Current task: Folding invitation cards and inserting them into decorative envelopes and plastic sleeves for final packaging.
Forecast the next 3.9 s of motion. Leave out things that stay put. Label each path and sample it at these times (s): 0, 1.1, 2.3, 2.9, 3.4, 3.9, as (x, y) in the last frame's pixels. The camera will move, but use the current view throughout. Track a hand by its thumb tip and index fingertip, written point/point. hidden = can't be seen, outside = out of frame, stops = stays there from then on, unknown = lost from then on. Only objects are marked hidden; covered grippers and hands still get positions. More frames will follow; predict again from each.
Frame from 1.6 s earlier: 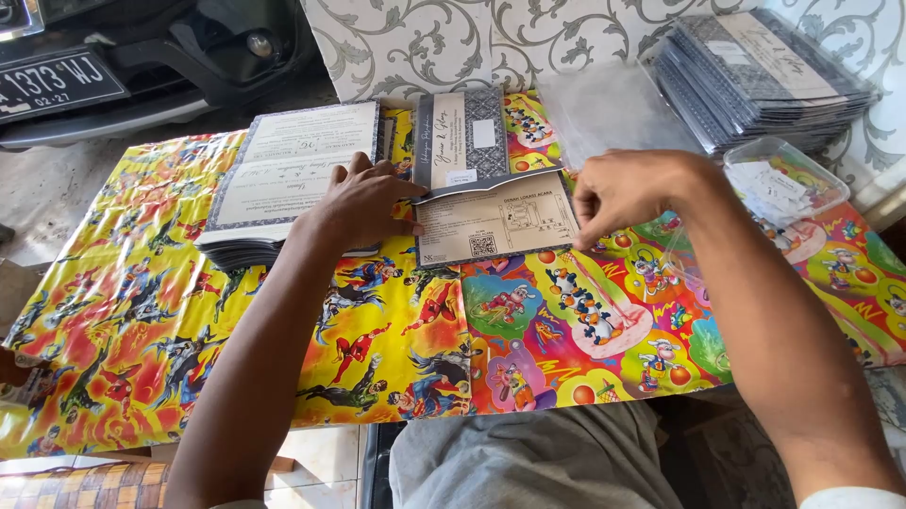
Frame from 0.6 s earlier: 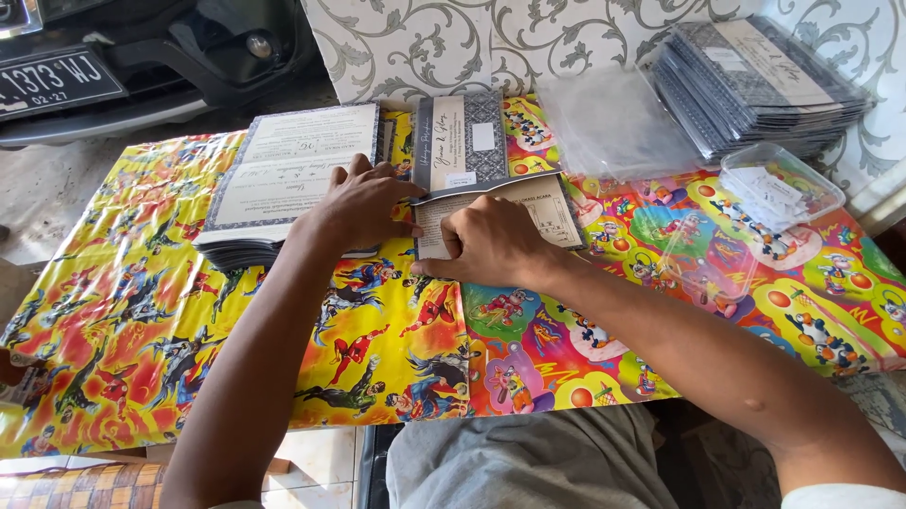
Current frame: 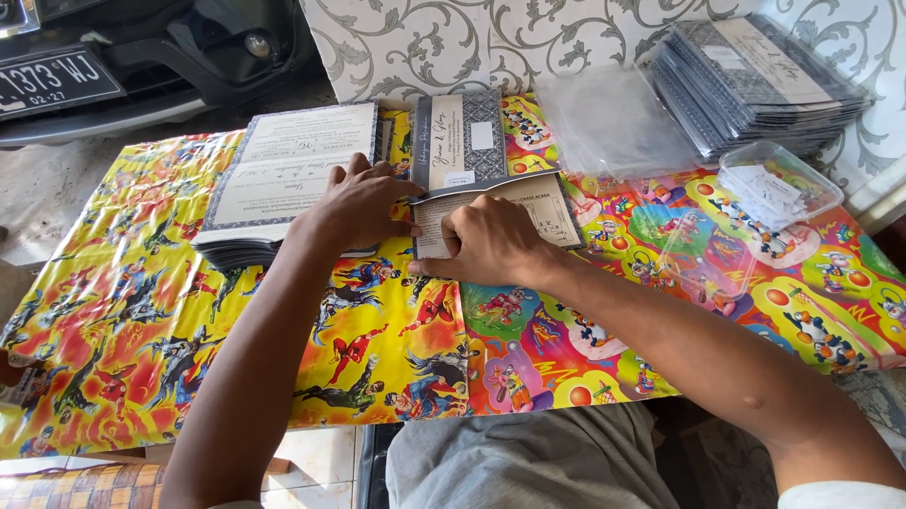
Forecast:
navy and cream invitation card: (498, 225) (495, 220) (497, 218) (500, 232) (507, 245) (508, 247)
left hand: (423, 230)/(424, 194) (424, 230)/(424, 195) (422, 230)/(424, 196) (425, 234)/(428, 204) (433, 242)/(439, 209) (435, 243)/(435, 209)
right hand: (420, 263)/(461, 262) (486, 260)/(515, 253) (595, 237)/(627, 234) (518, 168)/(527, 172) (473, 200)/(484, 210) (469, 207)/(456, 210)

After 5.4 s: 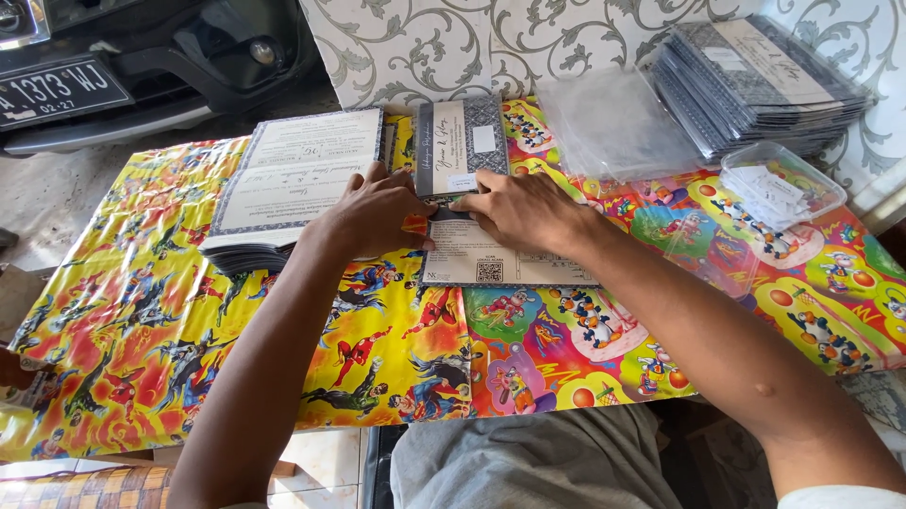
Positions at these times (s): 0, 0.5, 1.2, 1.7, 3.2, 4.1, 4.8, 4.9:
navy and cream invitation card: (510, 249) (510, 249) (510, 247) (509, 246) (509, 246) (514, 251) (494, 146) (491, 151)
left hand: (437, 246)/(436, 217) (439, 247)/(435, 216) (438, 249)/(435, 215) (438, 248)/(435, 214) (437, 246)/(435, 214) (450, 225)/(444, 204) (429, 159)/(423, 160) (433, 165)/(428, 178)
right hand: (475, 211)/(461, 211) (485, 207)/(481, 209) (509, 210)/(504, 213) (530, 209)/(525, 210) (586, 206)/(596, 212) (518, 221)/(533, 208) (532, 121)/(550, 122) (533, 135)/(543, 133)

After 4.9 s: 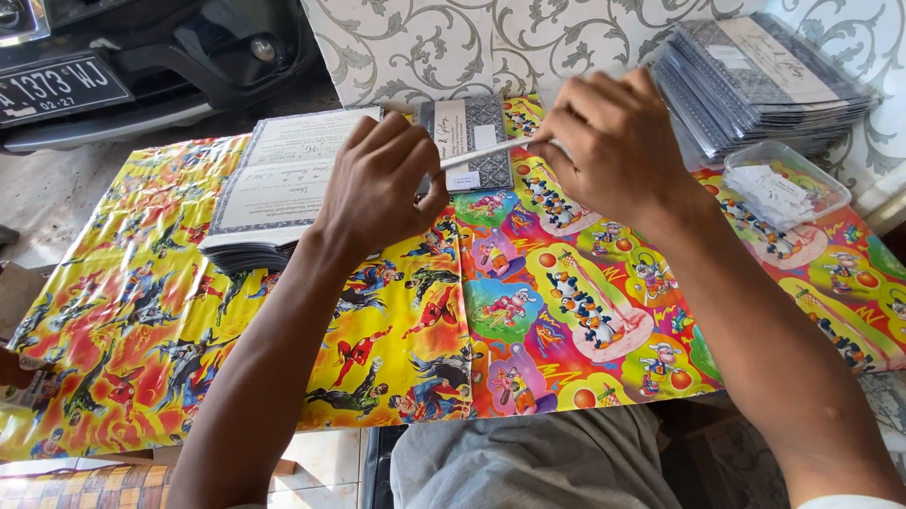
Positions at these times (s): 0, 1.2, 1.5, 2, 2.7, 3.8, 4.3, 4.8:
navy and cream invitation card: (491, 150) (504, 210) stops
left hand: (433, 164)/(428, 177) (443, 254)/(456, 231) (450, 261)/(460, 236) (442, 259)/(455, 235) stops
right hand: (534, 133)/(544, 132) (482, 227)/(526, 235) (455, 258)/(502, 247) (448, 265)/(498, 249) (444, 266)/(498, 255) (535, 237)/(578, 233) (585, 222)/(619, 220) (609, 210)/(633, 208)

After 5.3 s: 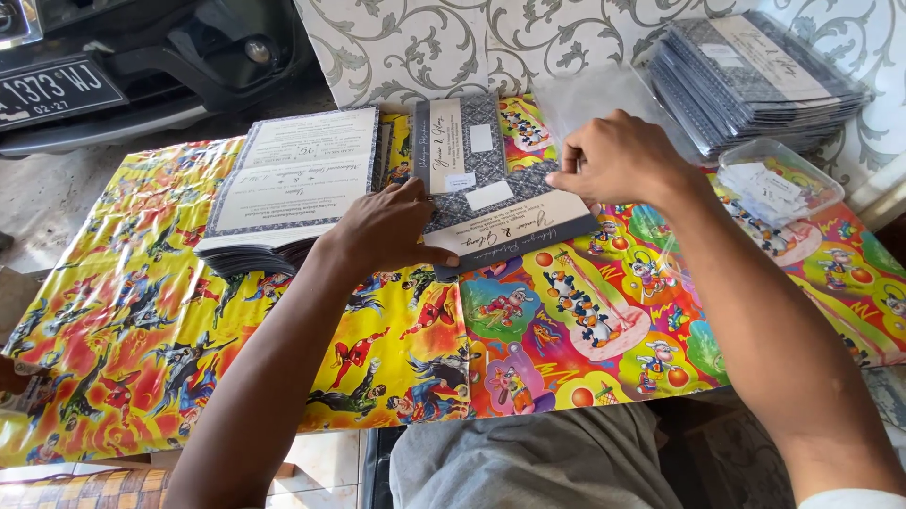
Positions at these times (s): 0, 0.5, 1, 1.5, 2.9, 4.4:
navy and cream invitation card: (505, 216) (511, 230) (513, 235) stops
left hand: (457, 262)/(430, 221) (460, 270)/(434, 214) (458, 275)/(419, 232) (459, 273)/(415, 239) (458, 274)/(404, 255) (460, 276)/(404, 258)
right hand: (552, 181)/(581, 182) (467, 209)/(465, 198) (465, 217)/(451, 213) (471, 215)/(438, 210) (491, 210)/(470, 206) (559, 183)/(532, 196)

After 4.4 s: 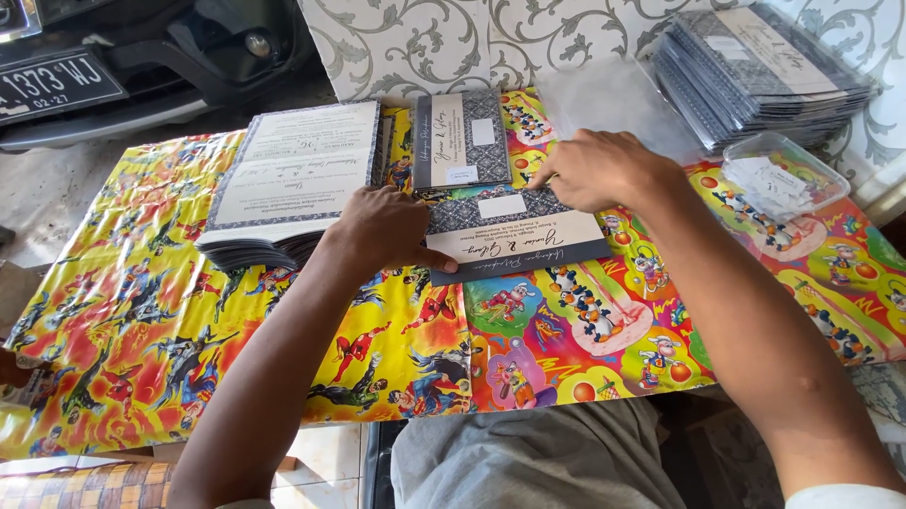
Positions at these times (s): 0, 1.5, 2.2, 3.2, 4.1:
navy and cream invitation card: (514, 232) (478, 225) (432, 154) (367, 194) (354, 230)
left hand: (462, 271)/(405, 253) (481, 202)/(473, 140) (409, 121)/(371, 97) (304, 107)/(318, 111) (344, 134)/(324, 159)
right hand: (562, 177)/(535, 190) (514, 168)/(511, 124) (481, 177)/(479, 178) (440, 238)/(425, 220) (588, 153)/(604, 115)

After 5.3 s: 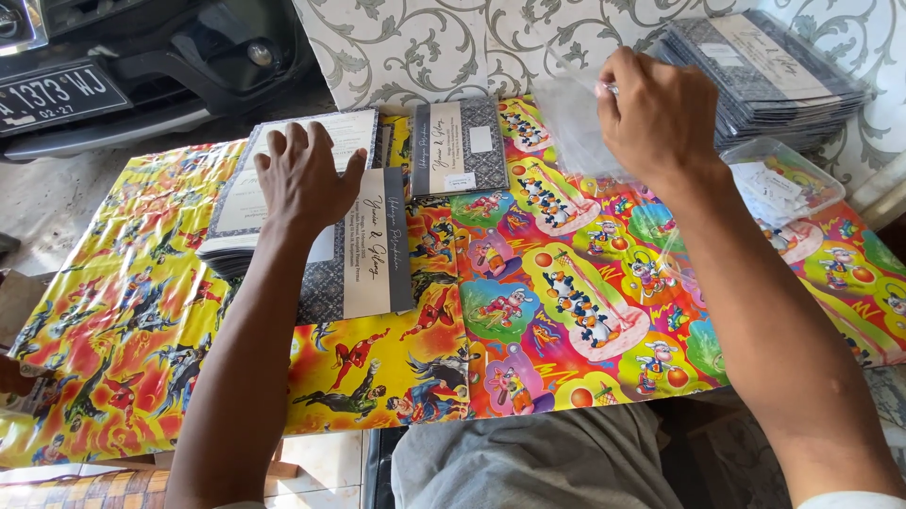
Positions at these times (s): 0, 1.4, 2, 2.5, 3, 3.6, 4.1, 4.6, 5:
clear plastic sleeve: (595, 124) (486, 139) (486, 139) (487, 137) (487, 136) (487, 134) (483, 129) stops
left hand: (364, 152)/(325, 153) (434, 153)/(411, 125) (424, 136)/(405, 145) (410, 121)/(401, 130) (406, 118)/(396, 132) (398, 117)/(382, 132) (397, 113)/(380, 129) stops
right hand: (604, 83)/(611, 81) (541, 102)/(548, 90) (549, 93)/(553, 86) (564, 78)/(548, 83) (603, 59)/(552, 62) (564, 86)/(550, 85) (567, 75)/(556, 82) (564, 74)/(557, 85) (566, 71)/(560, 90)

